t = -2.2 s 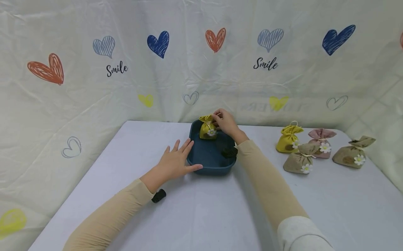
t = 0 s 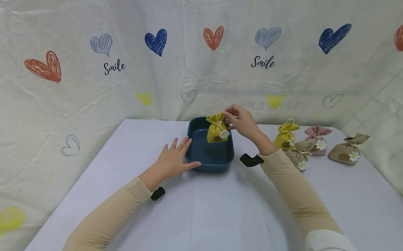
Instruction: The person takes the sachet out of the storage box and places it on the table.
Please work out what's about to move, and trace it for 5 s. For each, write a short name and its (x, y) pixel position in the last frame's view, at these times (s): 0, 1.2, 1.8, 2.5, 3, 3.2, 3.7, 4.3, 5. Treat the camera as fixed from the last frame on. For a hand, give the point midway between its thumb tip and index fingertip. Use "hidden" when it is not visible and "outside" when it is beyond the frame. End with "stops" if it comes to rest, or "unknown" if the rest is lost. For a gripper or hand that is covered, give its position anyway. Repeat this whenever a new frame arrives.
yellow sachet with a white flower: (217, 130) (239, 136) (253, 135) (274, 131) (293, 130) (303, 130) (323, 132) (336, 141) (337, 151)
right hand: (228, 114) (254, 120) (269, 118) (292, 114) (315, 112) (328, 112) (352, 113) (365, 122) (361, 136)

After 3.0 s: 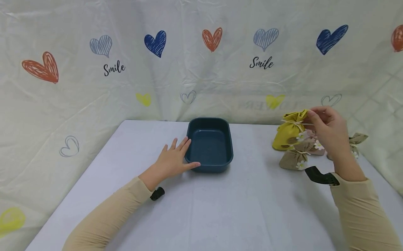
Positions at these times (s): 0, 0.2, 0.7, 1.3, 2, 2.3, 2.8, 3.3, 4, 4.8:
yellow sachet with a white flower: (292, 130) (302, 130) (321, 132) (335, 141) (336, 151) (334, 155) (332, 159) (329, 162) (327, 160) hidden
right hand: (313, 112) (326, 111) (350, 113) (363, 121) (360, 135) (358, 139) (354, 146) (351, 149) (349, 148) unknown

